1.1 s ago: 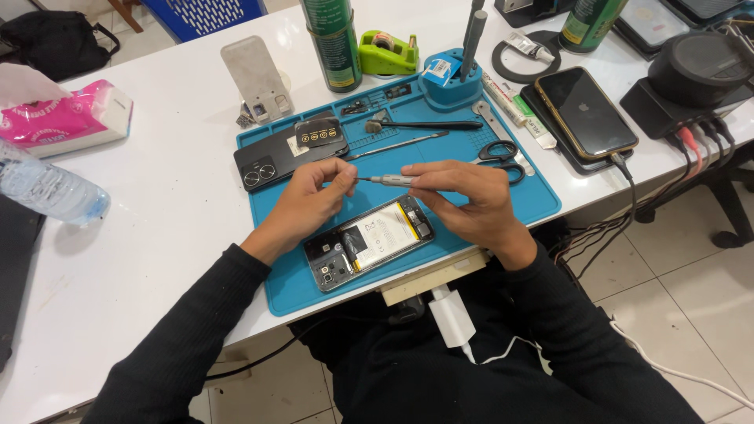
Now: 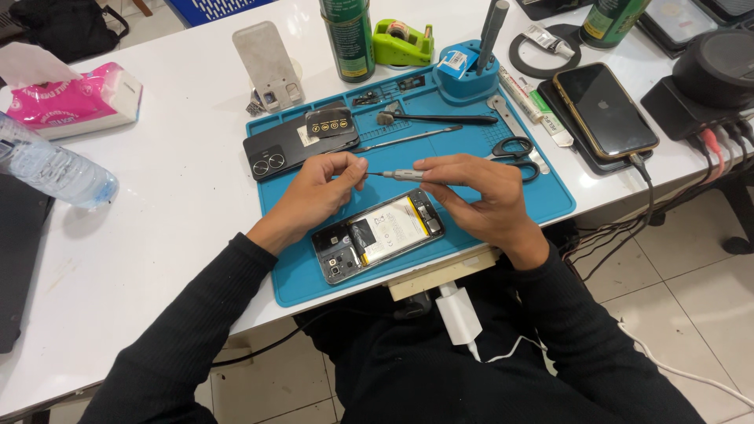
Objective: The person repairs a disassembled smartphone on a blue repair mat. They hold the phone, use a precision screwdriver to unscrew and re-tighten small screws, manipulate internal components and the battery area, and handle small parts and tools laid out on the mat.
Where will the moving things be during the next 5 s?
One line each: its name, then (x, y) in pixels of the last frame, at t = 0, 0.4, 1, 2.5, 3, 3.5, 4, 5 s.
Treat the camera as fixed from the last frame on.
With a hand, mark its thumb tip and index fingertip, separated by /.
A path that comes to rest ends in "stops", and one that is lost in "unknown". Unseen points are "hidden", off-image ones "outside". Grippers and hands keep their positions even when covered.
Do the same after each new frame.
gray precision screwdriver: (417, 175) (417, 175) (418, 175) (429, 177) (315, 227) (317, 237) (316, 238) (321, 250)
left hand: (364, 162)/(363, 188) (364, 164)/(364, 186) (365, 165)/(365, 185) (371, 201)/(367, 197) (307, 260)/(325, 252) (315, 266)/(328, 254) (319, 270)/(326, 255) (323, 264)/(319, 256)
right hand: (424, 188)/(425, 174) (425, 188)/(425, 178) (427, 186)/(425, 176) (424, 189)/(452, 148) (323, 246)/(299, 204) (330, 253)/(303, 220) (332, 256)/(312, 226) (331, 276)/(300, 238)

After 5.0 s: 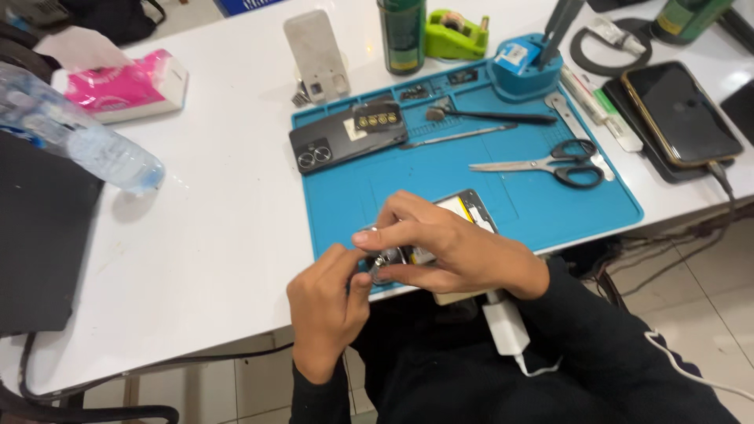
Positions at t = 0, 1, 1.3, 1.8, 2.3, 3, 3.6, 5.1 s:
gray precision screwdriver: (377, 251) (378, 258) (379, 254) (388, 234) (384, 243) (481, 169) (479, 165) (426, 199)
left hand: (374, 264)/(365, 254) (377, 157)/(371, 154) (397, 167)/(401, 155) (413, 170)/(409, 165) (404, 155)/(398, 154) (410, 150)/(412, 178) (414, 157)/(414, 185) (379, 215)/(377, 226)
right hand: (383, 277)/(359, 238) (384, 273)/(354, 260) (382, 276)/(356, 265) (383, 256)/(382, 217) (400, 251)/(388, 224) (479, 180)/(524, 164) (472, 180)/(514, 164) (430, 212)/(456, 179)

